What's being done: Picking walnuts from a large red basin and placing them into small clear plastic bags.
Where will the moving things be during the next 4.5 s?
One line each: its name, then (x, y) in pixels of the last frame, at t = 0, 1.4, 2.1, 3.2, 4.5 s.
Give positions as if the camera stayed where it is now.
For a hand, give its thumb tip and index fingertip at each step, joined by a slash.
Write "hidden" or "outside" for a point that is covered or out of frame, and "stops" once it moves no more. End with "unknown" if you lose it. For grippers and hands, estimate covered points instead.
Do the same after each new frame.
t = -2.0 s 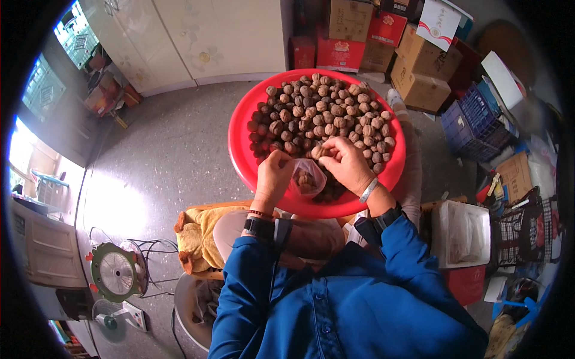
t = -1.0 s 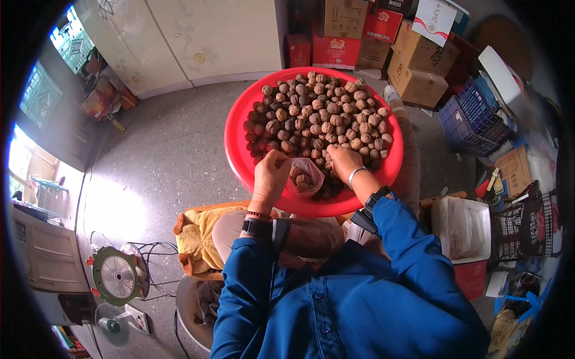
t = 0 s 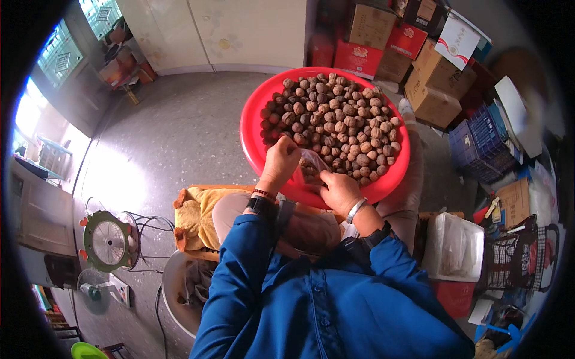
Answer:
left hand: (297, 148)/(294, 147) (300, 147)/(300, 137) (314, 161)/(308, 154) (309, 164)/(305, 157) (312, 170)/(311, 164)
right hand: (320, 184)/(323, 178) (332, 178)/(332, 173) (340, 167)/(337, 162) (334, 167)/(335, 163) (333, 171)/(331, 168)

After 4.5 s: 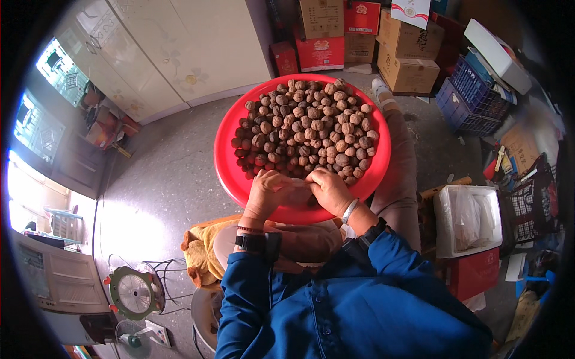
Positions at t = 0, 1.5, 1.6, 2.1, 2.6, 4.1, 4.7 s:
small clear plastic bag: (297, 192) (298, 192) (294, 194) (210, 210) (194, 327) (240, 328) hidden
left hand: (291, 187)/(289, 181) (291, 186)/(291, 182) (285, 184)/(284, 181) (179, 224)/(174, 223) (177, 329)/(177, 329) (252, 348)/(259, 347) (225, 324)/(226, 323)
right hand: (311, 181)/(308, 180) (310, 183)/(309, 181) (306, 182)/(308, 177) (314, 171)/(316, 168) (314, 177)/(317, 175) (321, 171)/(324, 170) (312, 182)/(316, 179)

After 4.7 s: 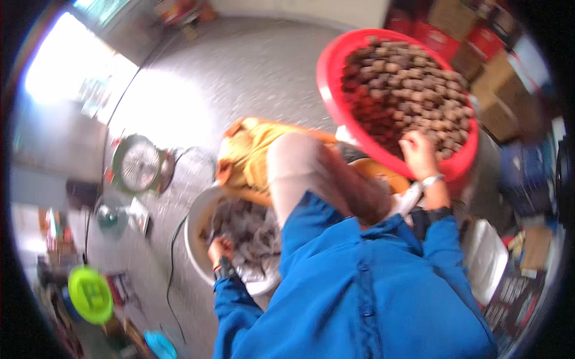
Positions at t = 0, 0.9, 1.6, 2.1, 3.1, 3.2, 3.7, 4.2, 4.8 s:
small clear plastic bag: hidden hidden (487, 253) (506, 246) (400, 120) (396, 122) (394, 125) (383, 116) (386, 117)
left hand: (226, 227)/(227, 227) (370, 84)/(372, 84) (375, 96)/(378, 95) (378, 98)/(381, 96) (403, 122)/(395, 127) (398, 122)/(391, 125) (387, 102)/(385, 102) (377, 92)/(373, 93) (382, 97)/(378, 98)
right hand: (412, 144)/(417, 145) (415, 140)/(418, 139) (486, 249)/(491, 254) (502, 246)/(501, 249) (398, 128)/(399, 129) (398, 130)/(400, 131) (433, 138)/(441, 140) (425, 135)/(426, 134) (392, 162)/(387, 155)

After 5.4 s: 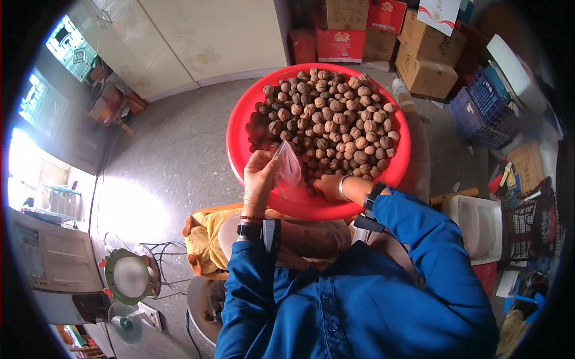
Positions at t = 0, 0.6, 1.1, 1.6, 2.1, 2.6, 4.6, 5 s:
brown walnut: hidden hidden (320, 185) (316, 158) hidden hidden hidden hidden
right hand: (323, 193)/(322, 190) (327, 197)/(319, 191) (325, 195)/(321, 188) (322, 155)/(313, 154) (300, 169)/(303, 159) (312, 162)/(312, 156) (315, 199)/(312, 197) (306, 151)/(312, 147)

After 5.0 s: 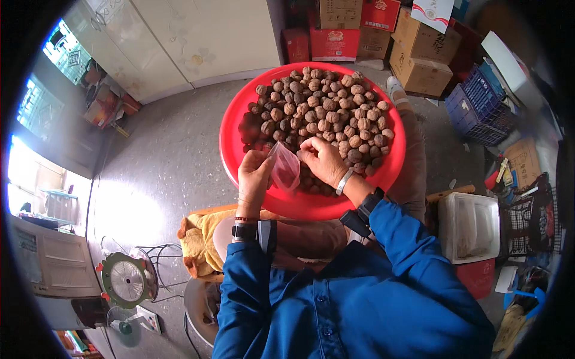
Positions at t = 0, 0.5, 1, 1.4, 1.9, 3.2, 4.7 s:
small clear plastic bag: (285, 168) (278, 157) (285, 168) (285, 168) (287, 168) (301, 173) (301, 173)
left hand: (272, 154)/(269, 156) (271, 154)/(269, 157) (272, 155)/(270, 158) (273, 154)/(270, 156) (275, 155)/(273, 157) (306, 134)/(298, 128) (312, 130)/(303, 123)
right hand: (299, 150)/(304, 146) (280, 165)/(285, 155) (330, 133)/(334, 132) (337, 121)/(339, 113) (325, 129)/(336, 127) (334, 127)/(339, 124) (321, 122)/(322, 108)

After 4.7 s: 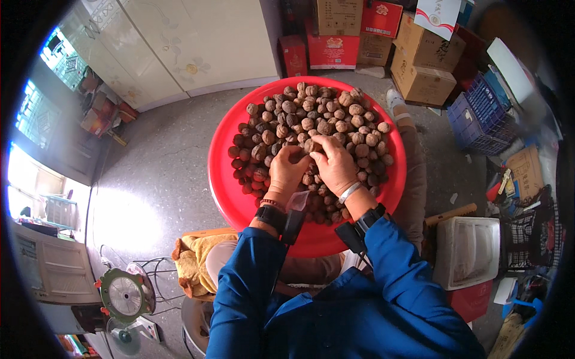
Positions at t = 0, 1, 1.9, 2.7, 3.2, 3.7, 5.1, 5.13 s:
small clear plastic bag: (298, 203) (298, 203) (286, 195) (283, 192) stops
light brown walnut: (311, 145) (312, 146) (299, 175) (301, 159) hidden hidden hidden hidden
left hand: (306, 155)/(297, 146) (303, 170)/(291, 162) (273, 182)/(271, 185) stops
right hand: (315, 149)/(317, 133) (319, 147)/(313, 141) (302, 175)/(301, 171) (302, 166)/(306, 156) (325, 156)/(322, 141) (322, 152)/(324, 139) (312, 160)/(322, 153) (312, 161)/(322, 153)

